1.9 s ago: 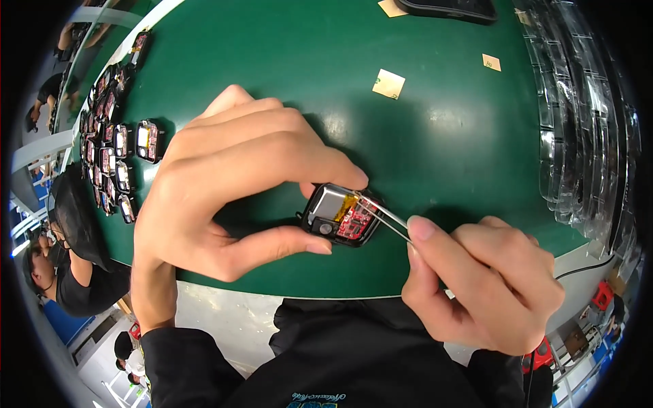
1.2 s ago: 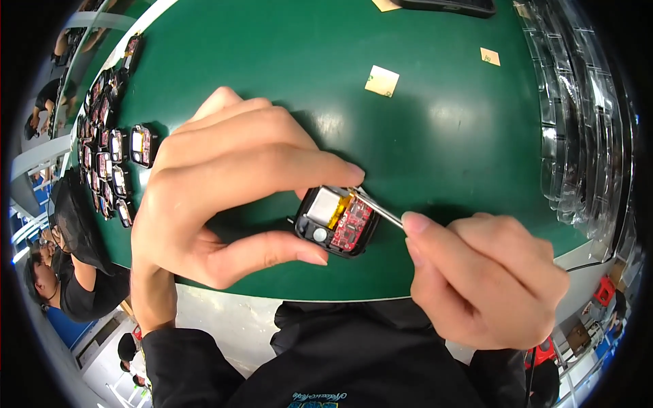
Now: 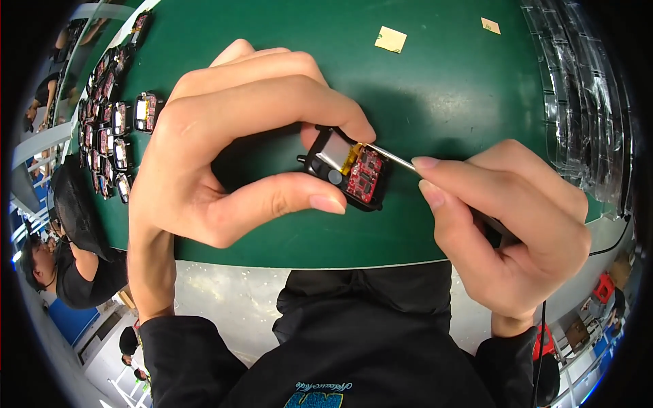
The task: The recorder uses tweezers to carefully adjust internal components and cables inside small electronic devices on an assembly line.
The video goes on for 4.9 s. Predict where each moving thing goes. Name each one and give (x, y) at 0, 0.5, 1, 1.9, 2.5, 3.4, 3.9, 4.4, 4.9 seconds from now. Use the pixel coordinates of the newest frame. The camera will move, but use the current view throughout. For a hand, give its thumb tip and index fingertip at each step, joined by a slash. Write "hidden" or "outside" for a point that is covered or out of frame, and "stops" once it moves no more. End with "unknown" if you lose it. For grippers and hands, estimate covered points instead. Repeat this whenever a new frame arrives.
metal tweezers: (418, 170) (417, 179) (402, 193) (413, 185) (407, 170) (412, 167) (413, 164) (428, 169) (424, 166)
open black smartwatch case with red circuit board: (349, 168) (348, 168) (347, 186) (350, 181) (347, 166) stops
left hand: (336, 237)/(329, 131) (328, 232)/(333, 128) (330, 231)/(327, 150) (331, 237)/(332, 132) (334, 245)/(324, 112) (332, 235)/(321, 110) (330, 242)/(321, 110) (339, 241)/(323, 108) (331, 249)/(328, 110)
right hand: (442, 185)/(432, 159) (440, 193)/(434, 166) (435, 210)/(426, 187) (453, 205)/(435, 179) (445, 189)/(435, 163) (451, 188)/(436, 162) (448, 183)/(439, 158) (454, 191)/(453, 160) (454, 188)/(452, 163)

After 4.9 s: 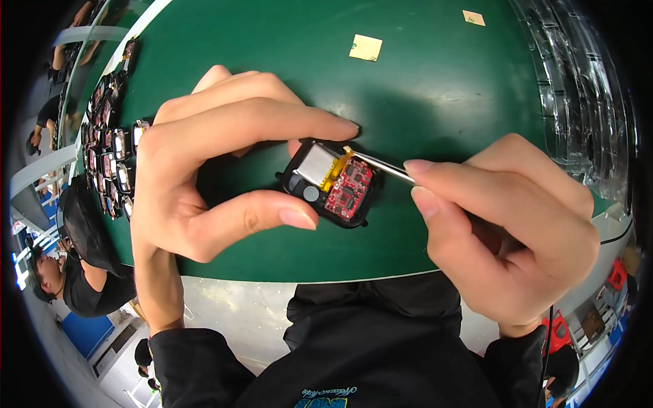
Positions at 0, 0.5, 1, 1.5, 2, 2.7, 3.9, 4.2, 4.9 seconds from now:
metal tweezers: (406, 176) (402, 182) (415, 184) (407, 185) (406, 189) (404, 187) (393, 192) (386, 196) (381, 201)
open black smartwatch case with red circuit board: (331, 183) (332, 188) (334, 190) (332, 192) (328, 193) (331, 193) (330, 189) (331, 191) (332, 200)
left hand: (316, 264)/(310, 126) (319, 265)/(320, 138) (321, 263)/(338, 143) (328, 257)/(324, 154) (318, 259)/(312, 153) (320, 260)/(321, 155) (316, 244)/(322, 151) (319, 236)/(312, 158) (317, 245)/(309, 167)
right hand: (441, 195)/(433, 172) (433, 197)/(419, 170) (435, 205)/(426, 175) (431, 197)/(417, 172) (430, 199)/(415, 172) (429, 198)/(416, 173) (417, 199)/(402, 177) (423, 210)/(404, 188) (431, 230)/(399, 202)

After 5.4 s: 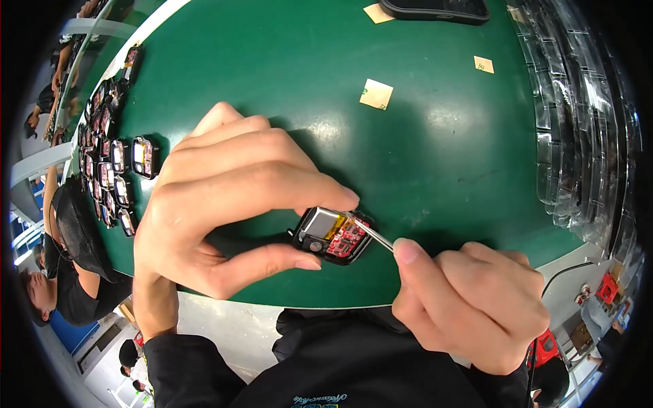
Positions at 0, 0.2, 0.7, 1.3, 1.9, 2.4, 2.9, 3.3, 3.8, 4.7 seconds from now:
metal tweezers: (384, 241) (391, 238) (401, 230) (398, 233) (451, 224) (450, 214) (451, 213) (453, 213) (453, 218) (430, 207)
open black smartwatch case with red circuit board: (335, 236) (336, 235) (341, 235) (341, 236) (336, 197) (88, 164) hidden hidden hidden hidden
open black smartwatch case with red circuit board: hidden hidden hidden hidden (109, 121) (109, 121) (110, 119) (149, 128) (313, 175) (345, 217)
open black smartwatch case with red circuit board: hidden hidden hidden hidden (119, 96) (119, 96) (119, 96) (135, 89) stops
left hand: (318, 275)/(316, 203) (316, 277)/(320, 198) (323, 288)/(331, 188) (330, 287)/(324, 202) (319, 236)/(338, 165) (88, 154)/(84, 150) (135, 125)/(123, 98) (133, 99)/(130, 80) (321, 218)/(314, 140) (322, 250)/(331, 162)
right hand: (428, 260)/(404, 249) (428, 257)/(405, 241) (432, 239)/(417, 229) (429, 240)/(412, 236) (443, 221)/(452, 200) (443, 211)/(449, 194) (439, 207)/(445, 192) (443, 209)/(449, 192) (438, 210)/(447, 188) (438, 215)/(432, 191)

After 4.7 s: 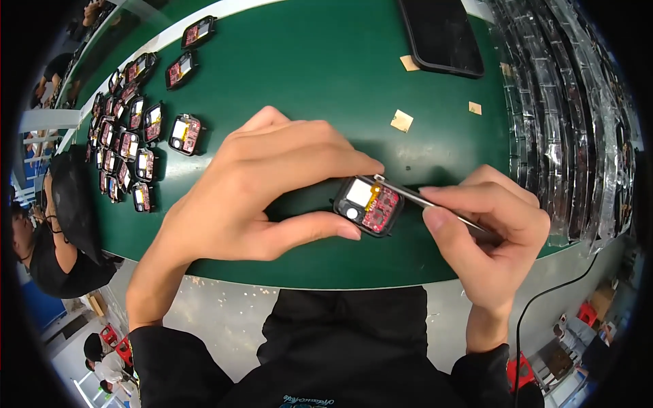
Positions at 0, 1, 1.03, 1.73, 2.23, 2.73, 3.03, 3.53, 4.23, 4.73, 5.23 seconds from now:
metal tweezers: (428, 204) (403, 194) (402, 193) (412, 210) (409, 217) (395, 206) (399, 198) (448, 196) (437, 197) (449, 193) (450, 187)
open black smartwatch case with red circuit board: (368, 205) (358, 192) (357, 192) (349, 205) (347, 208) (344, 196) (343, 192) (561, 2) hidden hidden hidden
open black smartwatch case with red circuit board: (199, 32) (199, 32) (199, 32) (199, 32) (199, 32) (199, 32) (199, 32) (199, 32) (199, 32) (285, 61) (367, 179)
left hand: (340, 237)/(359, 164) (342, 234)/(350, 159) (343, 234)/(350, 159) (336, 253)/(345, 173) (335, 251)/(342, 180) (327, 229)/(347, 174) (327, 223)/(349, 166) unknown
right hand: (434, 211)/(431, 191) (419, 208)/(413, 187) (419, 207)/(413, 187) (420, 214)/(410, 197) (416, 219)/(406, 204) (404, 210)/(396, 199) (406, 219)/(410, 204) (436, 193)/(438, 174) (428, 192)/(429, 174) (440, 192)/(447, 172) (445, 193)/(455, 168)

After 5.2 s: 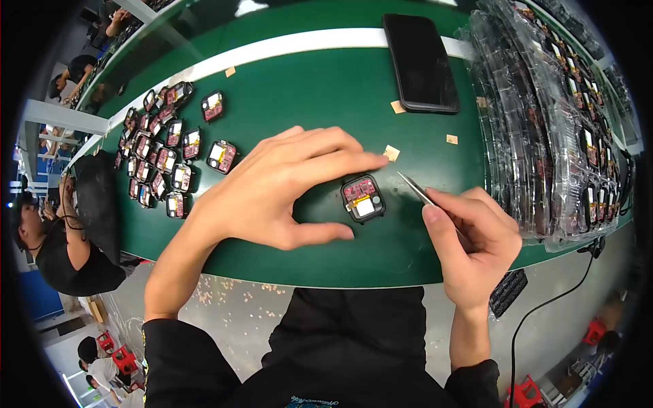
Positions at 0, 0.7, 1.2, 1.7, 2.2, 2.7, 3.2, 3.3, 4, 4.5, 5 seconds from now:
metal tweezers: (431, 204) (426, 206) (410, 219) (412, 216) (405, 215) (403, 221) (402, 222) (401, 222) (401, 228) (422, 216) (419, 216)
open black smartwatch case with red circuit board: (362, 198) (366, 190) (363, 207) (363, 203) (355, 208) (353, 215) (352, 217) (353, 217) (349, 219) (349, 203) (502, 15)
left hand: (336, 231)/(381, 163) (341, 215)/(350, 170) (347, 243)/(356, 184) (348, 237)/(357, 177) (336, 245)/(348, 183) (332, 252)/(351, 190) (330, 247)/(344, 196) (332, 250)/(346, 196) (329, 246)/(347, 197) (339, 226)/(357, 181) (486, 36)/(489, 3)
right hand: (427, 209)/(433, 189) (425, 215)/(430, 193) (414, 227)/(411, 212) (417, 222)/(411, 203) (412, 224)/(404, 205) (413, 229)/(403, 213) (410, 228)/(401, 212) (407, 231)/(400, 214) (410, 231)/(402, 217) (412, 217)/(419, 200) (411, 215)/(410, 198)

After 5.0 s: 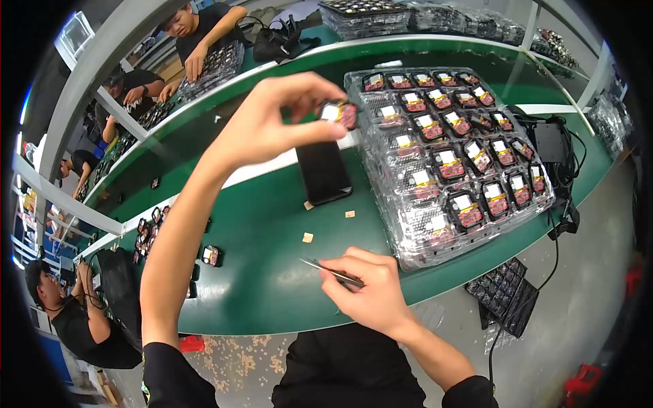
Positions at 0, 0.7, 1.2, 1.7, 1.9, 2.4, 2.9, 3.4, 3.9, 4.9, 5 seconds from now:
open black smartwatch case with red circuit board: (339, 114) (380, 105) (380, 105) hidden hidden hidden hidden hidden hidden hidden hidden
open black smartwatch case with red circuit board: (202, 222) (202, 222) (271, 246) (291, 274) (289, 275) (290, 275) (290, 274) (290, 271) (285, 274) stops
left hand: (332, 138)/(336, 105) (212, 213)/(200, 193) (284, 263)/(275, 234) (288, 299)/(293, 261) (290, 301)/(294, 261) (289, 303)/(294, 259) (289, 303)/(294, 258) (291, 296)/(291, 258) (284, 302)/(288, 260) (286, 304)/(290, 264) (285, 305)/(289, 267)
right hand: (326, 273)/(323, 262) (326, 277)/(323, 266) (335, 270)/(330, 257) (339, 277)/(331, 264) (332, 280)/(325, 270) stops

